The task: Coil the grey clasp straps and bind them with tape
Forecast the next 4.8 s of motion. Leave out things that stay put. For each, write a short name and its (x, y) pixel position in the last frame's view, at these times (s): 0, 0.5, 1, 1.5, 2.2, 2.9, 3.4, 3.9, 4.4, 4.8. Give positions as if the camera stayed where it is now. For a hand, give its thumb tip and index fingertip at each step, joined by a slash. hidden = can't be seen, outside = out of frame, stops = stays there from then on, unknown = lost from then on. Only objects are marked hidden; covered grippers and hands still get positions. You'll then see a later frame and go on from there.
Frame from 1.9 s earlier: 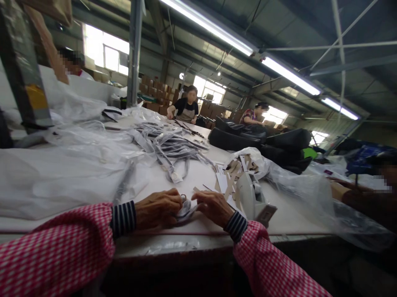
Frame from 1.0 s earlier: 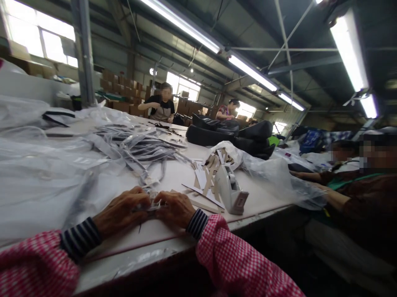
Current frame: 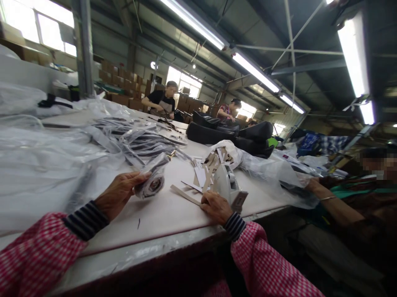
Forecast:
grey clasp strap in clear sleeve: (151, 183) (150, 186) (149, 186) (149, 186) (146, 185) (145, 184) (143, 186) (148, 186) (149, 186) (156, 201)
cardboard strip: hidden hidden hidden hidden (169, 187) (163, 190) (155, 193) (159, 195) (152, 203) (158, 206)
right hand: (204, 206)/(202, 205) (216, 174)/(212, 176) (217, 187)/(213, 186) (214, 179)/(214, 177) (178, 192)/(182, 198) (170, 197)/(174, 205) (161, 201)/(167, 208) (162, 193)/(166, 204) (164, 200)/(156, 202) (155, 214)/(151, 221)

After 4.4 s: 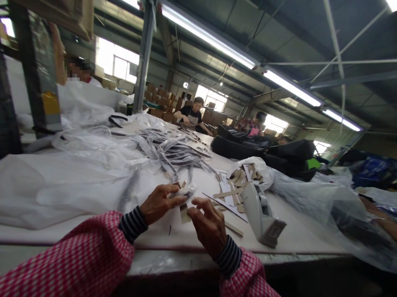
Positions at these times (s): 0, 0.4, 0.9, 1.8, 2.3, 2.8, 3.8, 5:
grey clasp strap in clear sleeve: (183, 196) (186, 211) (186, 211) (184, 208) (185, 204) (185, 208) (183, 205) (182, 197)
cardboard strip: (185, 213) (188, 217) (188, 212) (187, 204) (187, 199) hidden hidden (182, 198)
left hand: (186, 198)/(179, 205) (189, 210)/(178, 216) (187, 214)/(181, 218) (184, 207)/(184, 205) (183, 218)/(185, 212) unknown
right hand: (196, 212)/(188, 212) (185, 224)/(181, 231) (187, 221)/(183, 227) (186, 212)/(186, 208) (185, 207)/(185, 211) (189, 211)/(187, 214) (187, 212)/(185, 218) (190, 208)/(183, 193)

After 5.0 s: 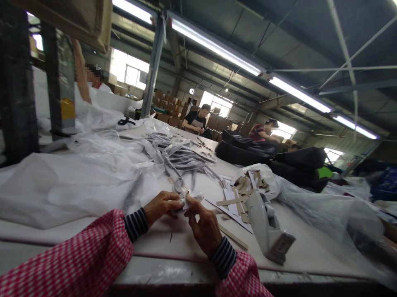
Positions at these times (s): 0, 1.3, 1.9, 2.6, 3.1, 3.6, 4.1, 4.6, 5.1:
grey clasp strap in clear sleeve: (185, 203) (190, 211) (190, 211) (189, 207) (188, 207) (186, 199) (186, 198) (187, 203) (190, 207)
cardboard strip: (185, 204) (193, 214) (192, 213) (192, 208) (192, 209) (190, 200) (189, 200) (190, 204) (192, 208)
piece of clear tape: hidden (284, 230) (291, 234) (291, 245) (279, 242) (189, 204) (189, 204) (188, 207) (192, 209)
left hand: (187, 204)/(185, 208) (186, 216)/(184, 218) (187, 216)/(184, 218) (185, 212)/(183, 215) (185, 215)/(185, 213) (185, 203)/(182, 208) (184, 202)/(181, 207) (185, 204)/(181, 208) (186, 212)/(182, 216)
right hand: (193, 215)/(186, 199) (290, 229)/(290, 237) (298, 232)/(301, 239) (291, 242)/(299, 258) (272, 244)/(281, 261) (189, 202)/(192, 214) (189, 202)/(193, 214) (187, 210)/(191, 215) (185, 217)/(185, 212)

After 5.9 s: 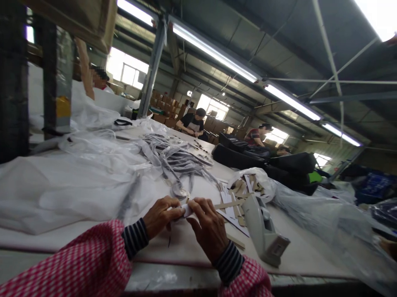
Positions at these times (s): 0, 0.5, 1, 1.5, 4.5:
left hand: (185, 209)/(181, 217) (184, 206)/(180, 215) (185, 213)/(182, 220) (184, 217)/(182, 224) (189, 203)/(188, 208)
right hand: (191, 215)/(189, 204) (186, 205)/(184, 204) (188, 207)/(186, 210) (190, 212)/(187, 214) (198, 201)/(197, 203)

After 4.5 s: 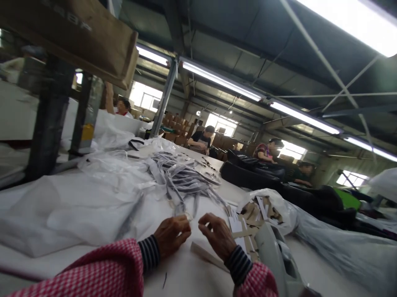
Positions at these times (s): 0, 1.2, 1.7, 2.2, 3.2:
grey clasp strap in clear sleeve: (185, 210) (161, 206) (171, 235) outside (259, 287)
left hand: (191, 230)/(190, 236) (162, 180)/(166, 181) (161, 174)/(164, 175) outside outside/(244, 288)

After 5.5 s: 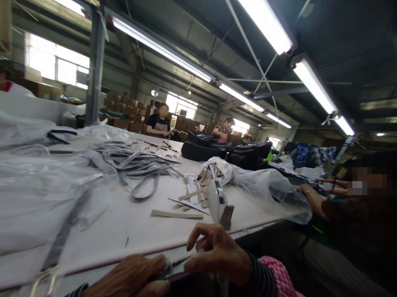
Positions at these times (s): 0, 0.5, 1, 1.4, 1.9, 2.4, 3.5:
grey clasp strap in clear sleeve: (171, 269) (172, 212) (166, 280) (167, 209) (156, 231) (121, 212) (140, 151)
left hand: (159, 285)/(164, 278) (178, 195)/(179, 213) (183, 296)/outside (167, 185)/(175, 203) (165, 243)/(155, 245) (146, 197)/(128, 213) (133, 128)/(147, 137)
right hand: (182, 268)/(190, 252) (173, 242)/(159, 251) unknown

